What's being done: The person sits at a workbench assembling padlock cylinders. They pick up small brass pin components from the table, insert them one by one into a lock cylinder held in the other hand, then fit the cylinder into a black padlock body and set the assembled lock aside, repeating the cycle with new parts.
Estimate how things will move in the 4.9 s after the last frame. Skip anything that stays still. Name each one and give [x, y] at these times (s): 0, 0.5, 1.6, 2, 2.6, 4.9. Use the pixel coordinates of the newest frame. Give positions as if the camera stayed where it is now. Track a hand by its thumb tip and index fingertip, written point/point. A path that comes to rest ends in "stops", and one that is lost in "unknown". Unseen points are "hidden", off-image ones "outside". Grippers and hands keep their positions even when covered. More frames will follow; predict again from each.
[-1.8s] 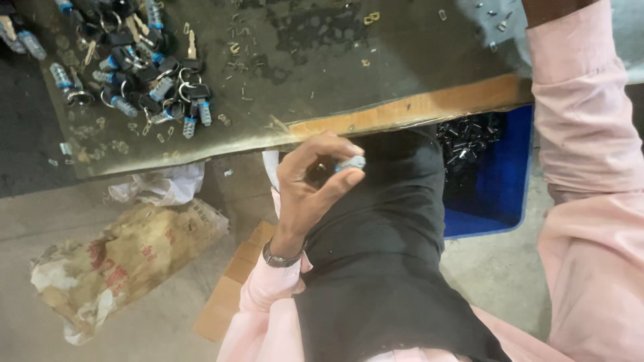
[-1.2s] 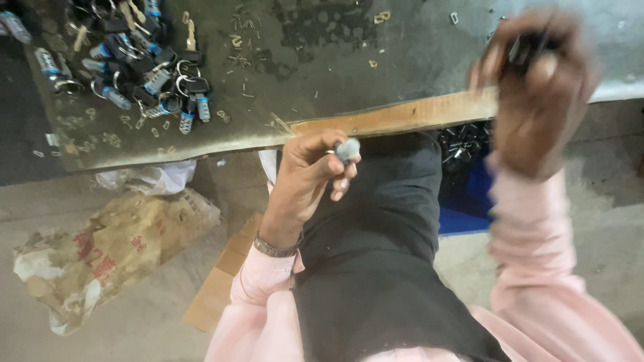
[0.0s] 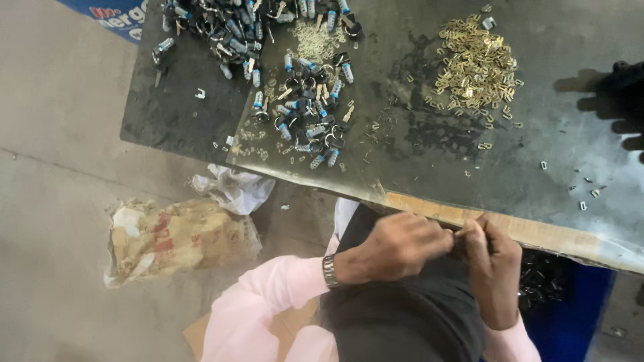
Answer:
grey and blue lock cylinder with keys: [452, 239] [453, 248] [475, 289] hidden hidden hidden
black tubular lock body: [461, 241] [474, 250] [506, 311] hidden hidden hidden
left hand: [440, 252]/[445, 240] [460, 258]/[457, 245] [459, 276]/[471, 257] [453, 235]/[458, 214] [388, 247]/[386, 213] unknown
right hand: [472, 224]/[465, 236] [487, 228]/[472, 242] [528, 299]/[513, 309] outside/[643, 356] outside unknown

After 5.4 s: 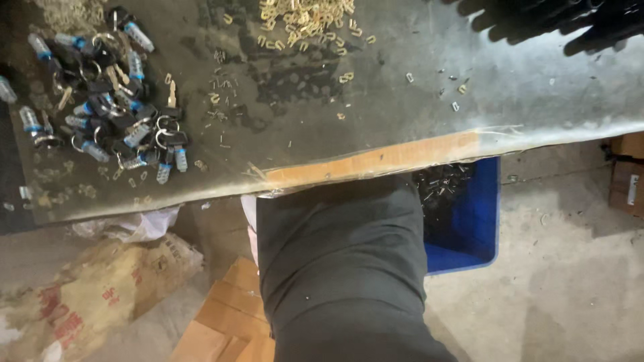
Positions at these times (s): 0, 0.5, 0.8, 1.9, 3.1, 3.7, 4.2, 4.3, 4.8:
grey and blue lock cylinder with keys: [179, 154] [179, 154] [171, 148] [417, 197] [362, 197] [342, 196] [344, 200] [342, 209] [329, 210]
small brass wafer: [343, 79] [343, 79] [343, 79] [340, 80] [335, 191] [331, 197] hidden hidden hidden

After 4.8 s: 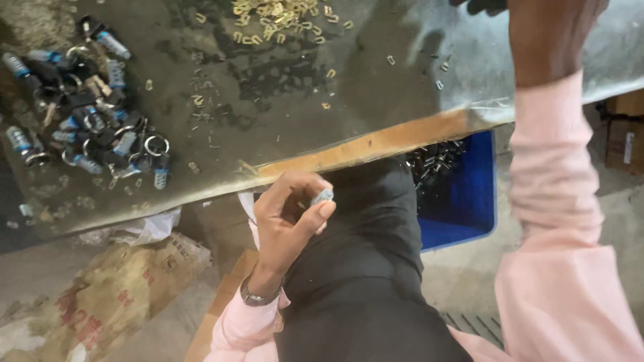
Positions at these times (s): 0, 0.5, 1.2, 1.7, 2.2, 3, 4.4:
grey and blue lock cylinder with keys: [322, 197] [322, 192] [315, 183] [320, 186] [344, 198] [365, 184] [365, 172]
black tubular lock body: hidden hidden [372, 167] [348, 181] [369, 191] [381, 174] [376, 166]
left hand: [329, 202]/[322, 189] [311, 197]/[321, 173] [307, 192]/[314, 188] [313, 191]/[312, 189] [328, 204]/[327, 197] [362, 193]/[364, 202] [357, 185]/[368, 200]

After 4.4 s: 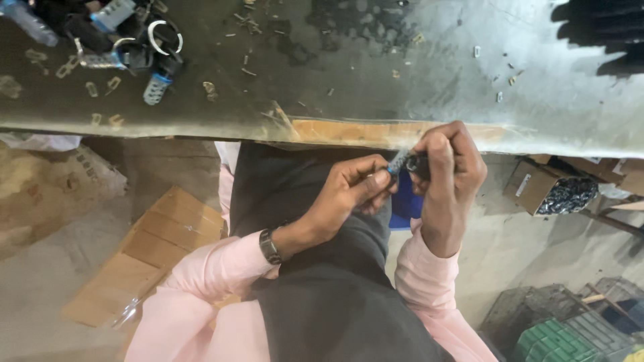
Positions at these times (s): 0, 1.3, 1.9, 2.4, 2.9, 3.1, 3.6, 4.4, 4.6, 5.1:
grey and blue lock cylinder with keys: [396, 164] [455, 195] [391, 191] [375, 184] [371, 181] [370, 182] [370, 182] [352, 160] [364, 176] [380, 198]
black tubular lock body: [418, 164] [427, 107] [427, 107] [427, 107] [427, 107] [427, 107] [427, 107] [429, 162] [413, 193] [396, 198]
left hand: [385, 175]/[387, 192] [419, 126]/[431, 43] [353, 186]/[363, 175] [362, 183]/[367, 172] [355, 177]/[365, 167] [365, 183]/[373, 172] [367, 185]/[370, 173] [339, 170]/[356, 150] [354, 185]/[361, 166] [359, 201]/[363, 192]
right hand: [442, 135]/[425, 152] [471, 209]/[435, 186] [391, 202]/[380, 185] [382, 195]/[375, 179] [376, 191]/[373, 180] [375, 191]/[374, 180] [372, 196]/[377, 186] [426, 173]/[430, 148] [439, 198]/[412, 175] [406, 179]/[391, 185]

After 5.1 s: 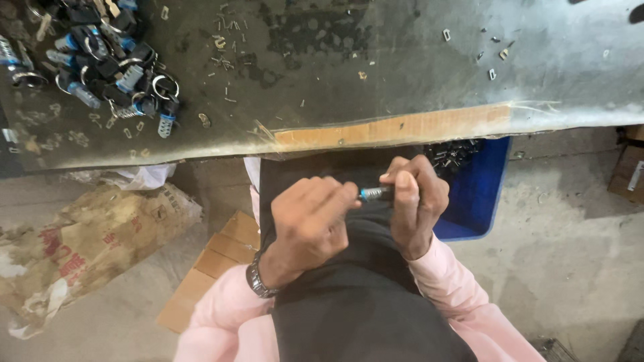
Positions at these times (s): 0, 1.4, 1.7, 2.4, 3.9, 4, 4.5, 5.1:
grey and blue lock cylinder with keys: [166, 123] [425, 168] [449, 182] [399, 168] [375, 176] stops
left hand: [350, 199]/[349, 190] [308, 47]/[308, 9] outside [334, 166]/[330, 130] [348, 183]/[352, 173] [346, 182]/[349, 171] [338, 175]/[338, 165] [344, 186]/[343, 177]
right hand: [397, 172]/[389, 182] [436, 168]/[400, 157] [434, 172]/[412, 179] [398, 167]/[372, 153] [373, 186]/[375, 173] stops

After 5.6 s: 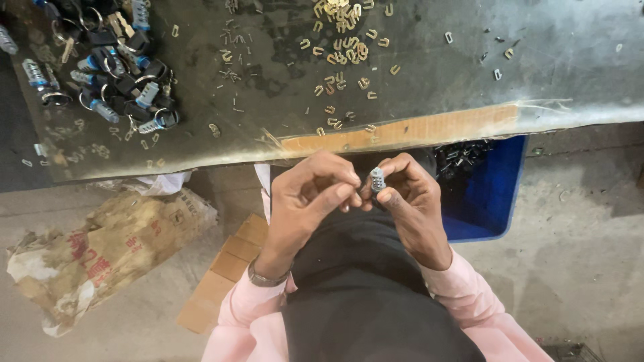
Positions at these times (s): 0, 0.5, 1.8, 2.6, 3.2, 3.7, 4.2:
grey and blue lock cylinder with keys: [377, 180] [373, 182] [327, 163] [315, 144] [295, 146] [310, 151] [301, 151]
black tubular lock body: hidden hidden hidden [408, 127] [352, 123] [350, 146] [339, 145]
left hand: [344, 184]/[348, 178] [360, 185]/[359, 176] [339, 170]/[330, 156] [306, 158]/[323, 154] [285, 156]/[301, 151] [296, 160]/[306, 162] [288, 161]/[302, 163]
right hand: [381, 191]/[382, 176] [374, 194]/[379, 182] outside [450, 132]/[417, 104] [372, 107]/[362, 108] [362, 123]/[361, 124] [348, 117]/[351, 125]

